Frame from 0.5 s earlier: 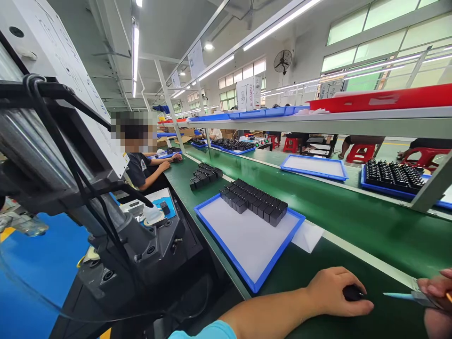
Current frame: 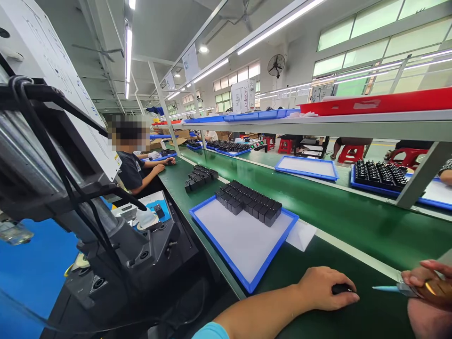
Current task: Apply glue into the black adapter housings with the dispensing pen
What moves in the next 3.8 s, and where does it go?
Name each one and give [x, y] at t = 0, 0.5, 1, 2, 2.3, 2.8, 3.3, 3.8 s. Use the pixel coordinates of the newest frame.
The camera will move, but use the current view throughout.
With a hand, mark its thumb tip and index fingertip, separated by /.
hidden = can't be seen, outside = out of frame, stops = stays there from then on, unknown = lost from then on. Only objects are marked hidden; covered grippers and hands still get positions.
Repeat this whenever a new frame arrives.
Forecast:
black adapter housing: [341, 289] [344, 290] [336, 273] [338, 283] [345, 294] [357, 310] [343, 296] [347, 294]
left hand: [361, 303]/[358, 291] [358, 314]/[354, 287] [342, 266]/[335, 255] [337, 266]/[349, 264] [362, 317]/[368, 290] [360, 309]/[375, 313] [354, 299]/[345, 297] [351, 298]/[359, 294]

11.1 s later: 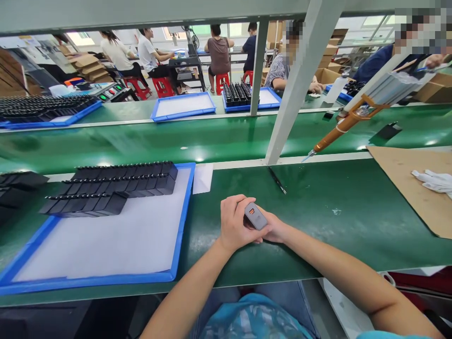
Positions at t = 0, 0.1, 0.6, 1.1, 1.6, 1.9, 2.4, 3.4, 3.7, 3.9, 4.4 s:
black adapter housing: [255, 217] [255, 216] [252, 200] [254, 206] [256, 206] [255, 207] [255, 208] [258, 206] [258, 205] [256, 208] [252, 202]
left hand: [269, 222]/[255, 200] [269, 221]/[254, 199] [251, 206]/[250, 191] [258, 216]/[256, 194] [259, 217]/[256, 197] [260, 217]/[257, 196] [256, 206]/[256, 197] [257, 208]/[255, 196] [259, 212]/[248, 188] [265, 220]/[257, 196] [253, 211]/[252, 200]
right hand: [250, 203]/[247, 226] [249, 204]/[247, 227] [251, 205]/[251, 191] [257, 198]/[253, 194] [259, 195]/[258, 200] [258, 200]/[255, 197] [257, 199]/[254, 200] [256, 200]/[257, 197] [264, 189]/[257, 191] stops

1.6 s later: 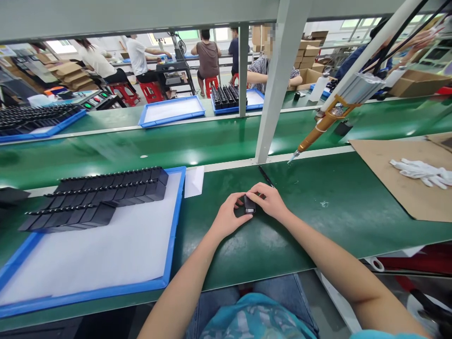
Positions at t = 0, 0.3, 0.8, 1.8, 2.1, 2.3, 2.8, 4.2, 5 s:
black adapter housing: [246, 205] [246, 206] [246, 207] [249, 205] [248, 203] [247, 207] [243, 201] [230, 188] [227, 188]
left hand: [251, 216]/[247, 196] [251, 216]/[247, 195] [247, 205]/[247, 196] [248, 207]/[246, 196] [249, 210]/[238, 188] [256, 217]/[247, 195] [245, 210]/[243, 199] [233, 189]/[233, 184] [229, 188]/[232, 183]
right hand: [249, 194]/[248, 198] [248, 199]/[245, 197] [247, 198]/[245, 199] [246, 199]/[248, 196] [253, 187]/[247, 190] [255, 185]/[250, 190] [254, 188]/[250, 193] [247, 198]/[245, 201] [233, 142]/[230, 134]

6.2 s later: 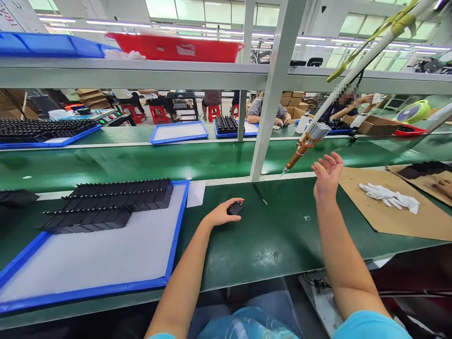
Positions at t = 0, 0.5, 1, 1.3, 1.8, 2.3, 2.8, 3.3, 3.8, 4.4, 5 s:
orange glue dispensing pen: [302, 149] [299, 152] [285, 171] [282, 171] [287, 171] [286, 172] [283, 170] [282, 170] [281, 170] [294, 159] [296, 149]
black adapter housing: [235, 207] [234, 206] [240, 209] [239, 210] [244, 211] [245, 212] [247, 213] [252, 213] [245, 208] [241, 210] [241, 210]
left hand: [238, 219]/[244, 201] [239, 208]/[241, 201] [239, 204]/[242, 203] [244, 217]/[241, 206] [246, 218]/[247, 208] [249, 219]/[248, 210] [250, 219]/[247, 210] [258, 219]/[252, 210] [250, 214]/[246, 202] [243, 217]/[243, 202] [245, 217]/[243, 204]
right hand: [315, 162]/[330, 151] [289, 161]/[298, 150] [267, 177]/[267, 170] [266, 175]/[267, 173] [275, 180]/[273, 174] [276, 180]/[273, 176] [271, 180]/[267, 176] [269, 183]/[267, 181] [285, 182]/[276, 177] [279, 178]/[292, 167] [269, 186]/[270, 178]

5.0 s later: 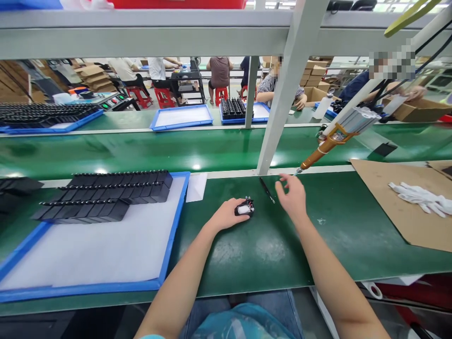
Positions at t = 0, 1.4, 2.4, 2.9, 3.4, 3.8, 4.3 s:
black adapter housing: [244, 208] [244, 202] [241, 201] [237, 203] [235, 204] [237, 200] [239, 202]
black tweezers: [267, 190] [265, 195] [268, 194] [261, 197] stops
left hand: [248, 217]/[248, 201] [251, 209]/[249, 193] [247, 207]/[246, 194] [238, 204]/[241, 195] [234, 191]/[240, 191] [239, 202]/[245, 195] [239, 201]/[244, 190]
right hand: [279, 183]/[281, 174] [257, 201]/[257, 197] [267, 197]/[268, 193] [259, 196]/[261, 186] [259, 199]/[258, 186] stops

